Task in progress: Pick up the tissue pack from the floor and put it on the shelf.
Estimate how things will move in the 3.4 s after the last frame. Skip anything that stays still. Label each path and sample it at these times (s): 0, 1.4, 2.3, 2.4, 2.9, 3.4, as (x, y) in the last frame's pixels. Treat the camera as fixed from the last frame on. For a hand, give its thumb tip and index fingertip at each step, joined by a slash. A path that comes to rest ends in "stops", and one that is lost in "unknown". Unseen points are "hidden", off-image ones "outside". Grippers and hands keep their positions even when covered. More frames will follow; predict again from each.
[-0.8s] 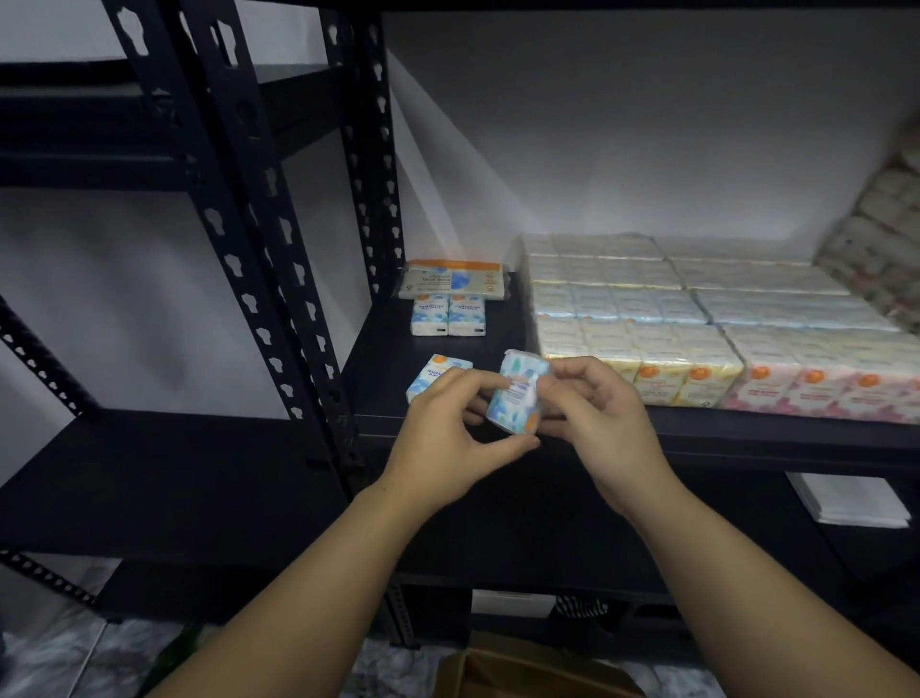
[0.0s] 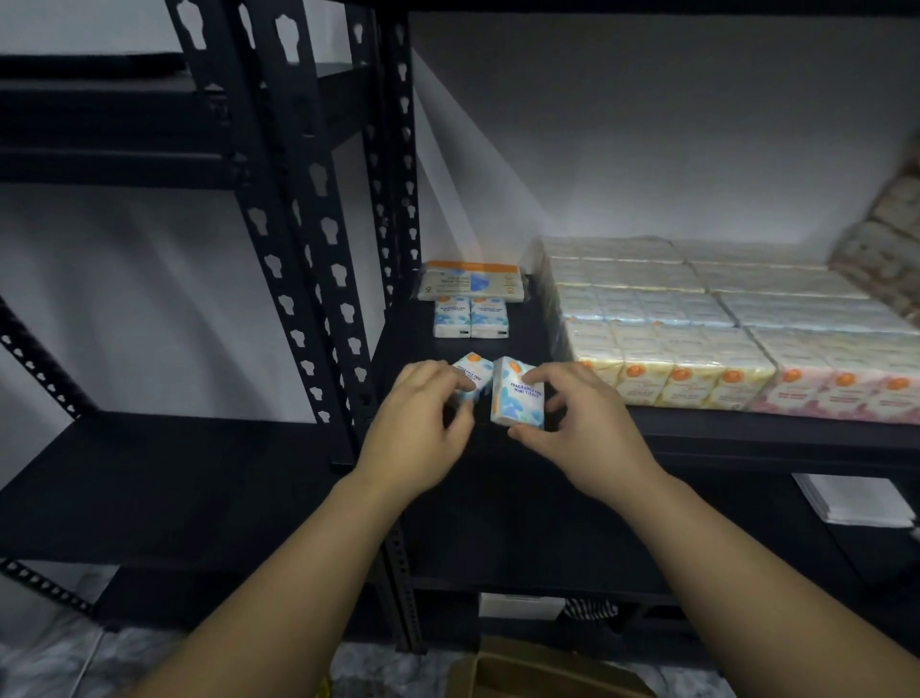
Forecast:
small blue and white tissue pack: (517, 393) (490, 352) stops
small blue and white tissue pack: (469, 377) (452, 351) stops
left hand: (466, 404)/(468, 387) (455, 370)/(448, 342) (456, 366)/(444, 335) (456, 366)/(445, 335) (459, 373)/(444, 331) (537, 447)/(503, 384)
right hand: (514, 430)/(523, 378) (492, 369)/(496, 353) (495, 367)/(494, 345) (496, 367)/(493, 345) (488, 375)/(494, 335) (603, 464)/(598, 416)

